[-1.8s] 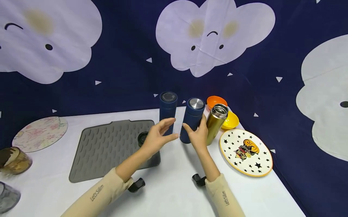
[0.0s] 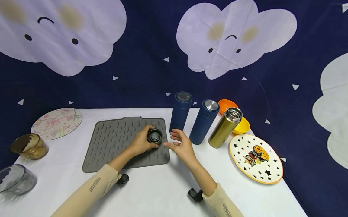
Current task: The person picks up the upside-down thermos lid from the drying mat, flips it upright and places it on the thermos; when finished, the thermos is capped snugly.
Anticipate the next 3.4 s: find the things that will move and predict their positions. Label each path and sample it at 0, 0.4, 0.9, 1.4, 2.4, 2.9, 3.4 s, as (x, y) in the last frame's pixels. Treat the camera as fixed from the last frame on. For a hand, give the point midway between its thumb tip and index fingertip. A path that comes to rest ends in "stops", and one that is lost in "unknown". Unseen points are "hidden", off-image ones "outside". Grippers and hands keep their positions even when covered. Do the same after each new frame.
gold thermos lid with steel top: (155, 136) (157, 138) (158, 141) (160, 141) (159, 138) (175, 126) (208, 119)
left hand: (157, 137) (160, 138) (162, 142) (158, 138) (163, 140) (179, 127) (213, 120)
right hand: (168, 136) (166, 137) (165, 140) (164, 142) (170, 142) (192, 130) (228, 122)

